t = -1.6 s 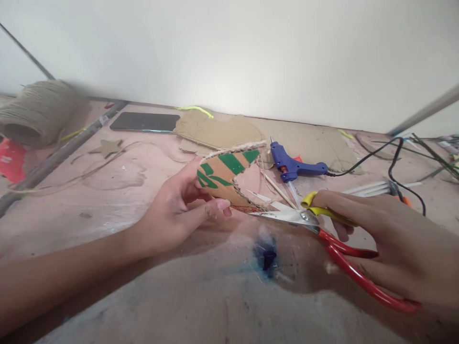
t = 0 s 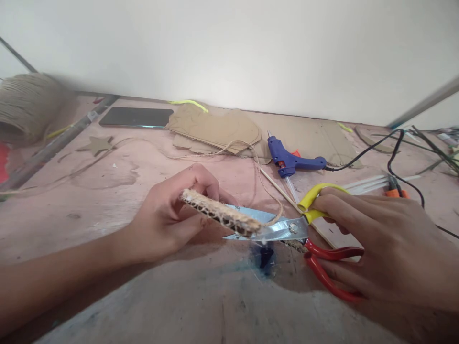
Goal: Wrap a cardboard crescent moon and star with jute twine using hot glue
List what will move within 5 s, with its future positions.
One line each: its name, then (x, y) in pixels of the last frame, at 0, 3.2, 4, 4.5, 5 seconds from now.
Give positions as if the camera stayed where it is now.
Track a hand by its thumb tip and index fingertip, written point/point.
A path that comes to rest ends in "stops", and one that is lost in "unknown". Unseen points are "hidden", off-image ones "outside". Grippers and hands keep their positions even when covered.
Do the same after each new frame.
twine-covered cardboard crescent moon: (222, 215) (248, 265) (247, 262) (241, 259) (241, 259)
red and yellow handled scissors: (307, 231) (319, 197) (189, 154) (189, 154) (164, 183)
strand of jute twine: (258, 172) (259, 171) (255, 163) (260, 159) (246, 177)
left hand: (231, 222)/(212, 205) (237, 303)/(268, 272) (222, 324)/(271, 266) (214, 194)/(222, 179) (209, 220)/(210, 229)
right hand: (315, 235)/(319, 228) (301, 197)/(322, 202) (269, 196)/(277, 194) (281, 175)/(285, 180) (265, 187)/(266, 185)

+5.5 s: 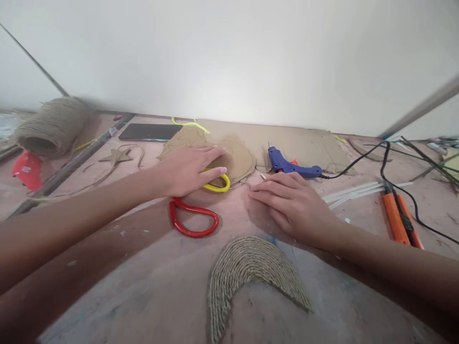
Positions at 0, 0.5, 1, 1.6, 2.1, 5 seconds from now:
twine-covered cardboard crescent moon: (247, 260) (247, 260) (247, 260) (247, 260) (247, 260) (250, 233)
red and yellow handled scissors: (179, 193) (176, 194) (166, 203) stops
blue hot glue gun: (287, 165) (287, 165) (287, 165) (287, 165) (287, 165) (315, 253)
strand of jute twine: (240, 183) (239, 185) (236, 183) (233, 187) (253, 212) (178, 181)
cardboard piece with traced outline: (212, 153) (212, 153) (212, 153) (224, 137) (224, 145) (224, 145)
left hand: (226, 172)/(226, 160) (206, 180)/(205, 178) (202, 191)/(193, 192) (230, 154)/(241, 152) (239, 193)/(240, 206) (235, 257)/(248, 250)
right hand: (267, 200)/(251, 198) (266, 199)/(252, 193) (266, 198)/(256, 192) (267, 205)/(247, 206) (299, 166)/(288, 157) (317, 251)/(305, 250)

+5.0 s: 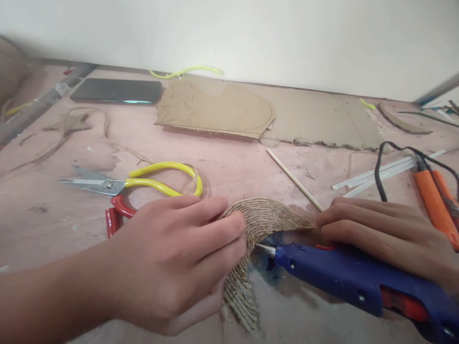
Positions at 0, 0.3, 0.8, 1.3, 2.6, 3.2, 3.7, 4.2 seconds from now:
twine-covered cardboard crescent moon: (247, 227) (247, 228) (248, 227) (248, 227) (247, 234) (240, 237) (240, 237) (241, 248)
blue hot glue gun: (359, 277) (358, 275) (359, 275) (359, 270) hidden (336, 126) (335, 130) (335, 130)
strand of jute twine: (140, 156) (141, 157) (143, 158) (141, 159) (136, 154) (203, 247) (207, 176) (218, 302)
left hand: (226, 261)/(244, 250) (226, 260)/(243, 251) (229, 249)/(233, 253) (228, 256)/(235, 254) (221, 262)/(233, 257) (216, 202)/(169, 220) (254, 259)/(197, 308) unknown
right hand: (339, 253)/(319, 248) (338, 251)/(321, 246) (341, 254)/(323, 248) (353, 257)/(331, 247) unknown

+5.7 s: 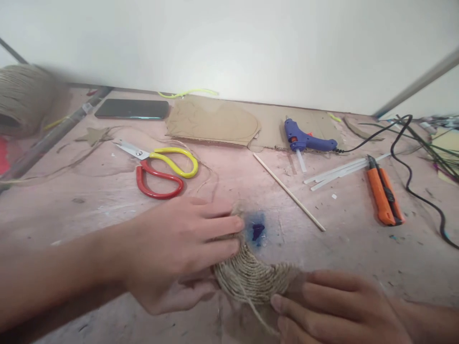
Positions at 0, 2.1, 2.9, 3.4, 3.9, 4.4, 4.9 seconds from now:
twine-covered cardboard crescent moon: (242, 276) (236, 274) (241, 272) (234, 265) (236, 269) stops
wooden skewer: (289, 192) (289, 192) (290, 193) (334, 184) (300, 229) (305, 225) (303, 225)
strand of jute twine: (255, 308) (211, 184) (209, 196) (210, 185) (217, 178) stops
left hand: (227, 282)/(226, 272) (224, 248)/(220, 268) (229, 261)/(223, 288) (243, 239)/(244, 247) (247, 236)/(250, 244) (247, 235)/(249, 244) (252, 242)/(238, 240)

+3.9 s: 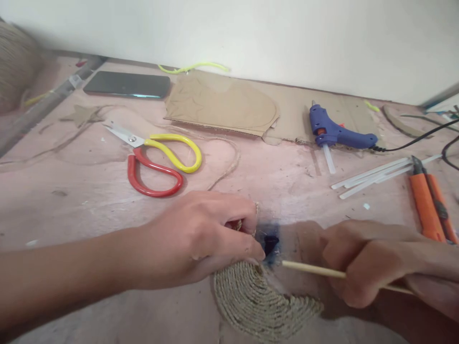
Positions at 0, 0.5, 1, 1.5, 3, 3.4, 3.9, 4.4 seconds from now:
twine-covered cardboard crescent moon: (244, 296) (244, 297) (243, 295) (246, 296) (244, 297) (247, 298) (248, 302) (255, 305)
wooden skewer: (359, 279) (358, 264) (354, 264) (351, 266) (349, 265) (355, 265) hidden hidden
left hand: (259, 253)/(262, 264) (259, 251)/(260, 261) (264, 260)/(246, 255) (266, 258)/(244, 253) (258, 253)/(261, 255) (257, 252)/(253, 256) (231, 253)/(237, 262) (249, 249)/(247, 266)
right hand: (442, 302)/(365, 311) (330, 259)/(328, 290) (329, 258)/(331, 292) (327, 273)/(325, 304) (323, 259)/(319, 302) (325, 252)/(327, 294) unknown

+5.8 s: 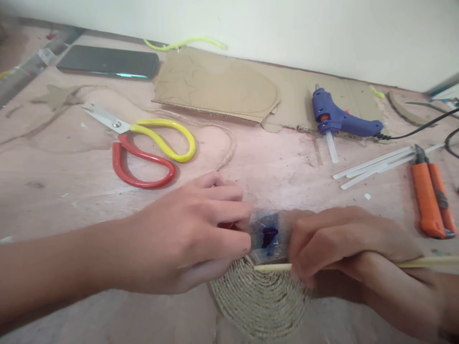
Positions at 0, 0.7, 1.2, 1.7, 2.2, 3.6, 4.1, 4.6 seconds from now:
twine-covered cardboard crescent moon: (251, 298) (254, 300) (256, 303) (255, 304) (255, 298) (263, 290) (245, 281) (242, 287)
wooden skewer: (357, 265) (387, 265) (402, 258) (385, 259) (369, 263) (371, 260) (357, 253) (342, 292)
strand of jute twine: (226, 161) (227, 160) (226, 161) (225, 161) (223, 163) (227, 160) (214, 157) (255, 186)
left hand: (243, 246)/(230, 264) (242, 243)/(223, 261) (243, 243)/(231, 262) (241, 244)/(227, 263) (243, 252)/(229, 265) (238, 243)/(241, 254) (221, 223)/(232, 215) (233, 223)/(249, 206)
right hand: (323, 250)/(307, 302) (329, 257)/(323, 302) (327, 250)/(327, 295) (330, 254)/(329, 294) (321, 257)/(326, 299) (343, 253)/(355, 290) (363, 269)/(305, 270) (373, 333)/(302, 314)

